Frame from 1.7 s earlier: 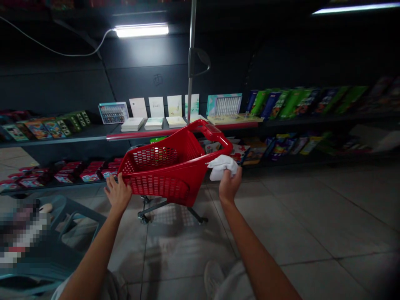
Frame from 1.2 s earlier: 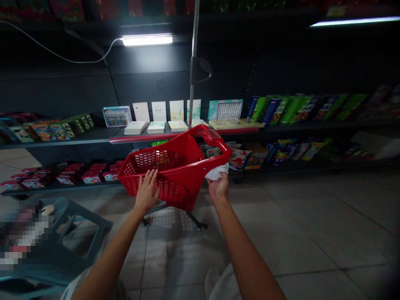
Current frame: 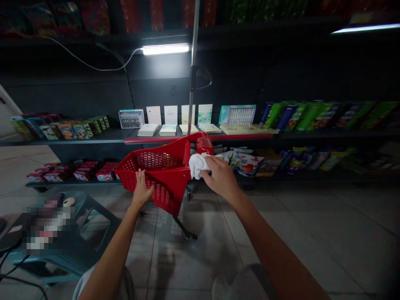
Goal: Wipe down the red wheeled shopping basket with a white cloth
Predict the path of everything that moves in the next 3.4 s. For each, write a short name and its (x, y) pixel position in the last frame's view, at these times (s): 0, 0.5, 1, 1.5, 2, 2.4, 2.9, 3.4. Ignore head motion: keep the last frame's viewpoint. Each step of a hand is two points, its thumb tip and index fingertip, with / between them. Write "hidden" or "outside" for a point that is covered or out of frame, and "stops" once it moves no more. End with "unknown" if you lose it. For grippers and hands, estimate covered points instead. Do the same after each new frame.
red wheeled shopping basket: (162, 172) (154, 174) (150, 176) (151, 175) (156, 175) (161, 175) (161, 174) (159, 184)
white cloth: (199, 165) (178, 176) (166, 170) (183, 146) (198, 144) (178, 175) (201, 157) (220, 119)
left hand: (153, 184)/(145, 169) (173, 193)/(157, 170) (168, 193)/(155, 177) (165, 194)/(153, 177) (165, 193)/(154, 176) (164, 193)/(154, 175) (159, 195)/(150, 177) (139, 206)/(134, 182)
right hand: (204, 169)/(200, 160) (184, 178)/(182, 172) (171, 168)/(170, 168) (188, 144)/(186, 142) (202, 142)/(201, 139) (185, 178)/(174, 168) (205, 156)/(199, 149) (224, 118)/(219, 112)

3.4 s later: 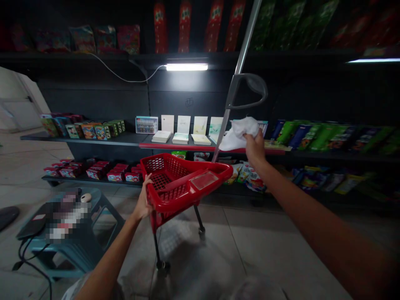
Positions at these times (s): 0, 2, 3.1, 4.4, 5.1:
red wheeled shopping basket: (178, 188) (169, 202) (177, 193) (181, 185) (183, 182)
white cloth: (241, 133) (220, 177) hidden (218, 185) (177, 189)
left hand: (160, 207)/(154, 184) (126, 200)/(117, 187) (161, 200)/(164, 188) (142, 179)/(138, 172) (148, 176)/(144, 170)
right hand: (245, 132)/(240, 126) (218, 179)/(218, 171) unknown

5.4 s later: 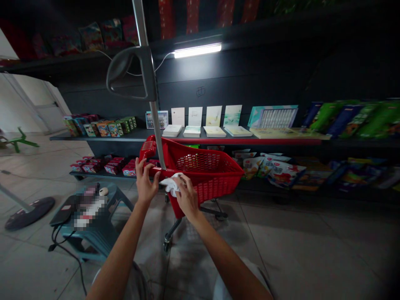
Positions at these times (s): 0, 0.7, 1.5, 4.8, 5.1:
white cloth: (172, 184) (184, 195) (235, 184) hidden (239, 169)
left hand: (159, 172)/(155, 167) (160, 171)/(155, 164) (161, 171)/(155, 163) (176, 182)/(172, 177) (176, 184)/(172, 181)
right hand: (179, 190)/(173, 178) (190, 197)/(184, 191) (237, 184)/(242, 180) unknown

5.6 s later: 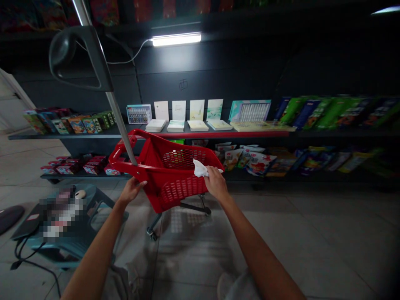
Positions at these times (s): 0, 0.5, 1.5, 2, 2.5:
red wheeled shopping basket: (172, 172) (164, 174) (161, 180) stops
white cloth: (201, 169) (206, 179) (189, 204) (213, 184) (183, 229)
left hand: (147, 182)/(147, 177) (137, 176)/(128, 170) unknown
right hand: (206, 175)/(203, 169) (212, 185)/(208, 179) (196, 210)/(192, 207) (217, 189)/(215, 183) (187, 235)/(185, 225)

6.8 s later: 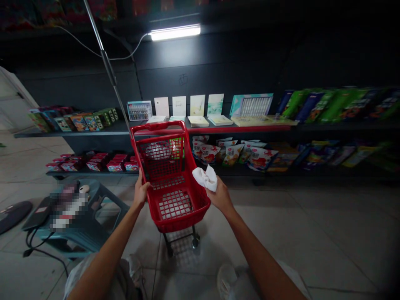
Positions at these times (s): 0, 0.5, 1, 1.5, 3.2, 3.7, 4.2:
red wheeled shopping basket: (170, 182) (174, 179) (173, 179) (176, 182) (185, 171) (185, 168) (183, 167)
white cloth: (206, 178) (196, 188) (189, 187) (203, 151) (182, 156) (185, 137) hidden
left hand: (150, 184)/(142, 166) (150, 177)/(149, 166) (146, 175)/(144, 172) (146, 178)/(146, 178) (167, 170)/(165, 161) stops
right hand: (205, 185)/(204, 174) (197, 194)/(190, 181) (192, 193)/(184, 183) (202, 154)/(201, 145) (185, 162)/(181, 161) (188, 143)/(186, 137) unknown

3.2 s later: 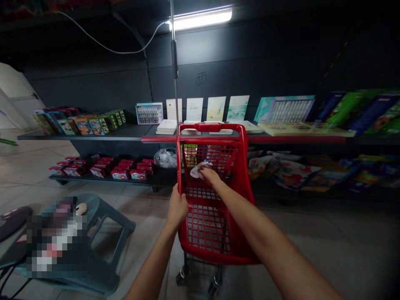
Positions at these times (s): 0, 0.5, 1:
white cloth: (199, 170) (206, 148) hidden
right hand: (203, 178)/(198, 176) (209, 155)/(206, 147) unknown

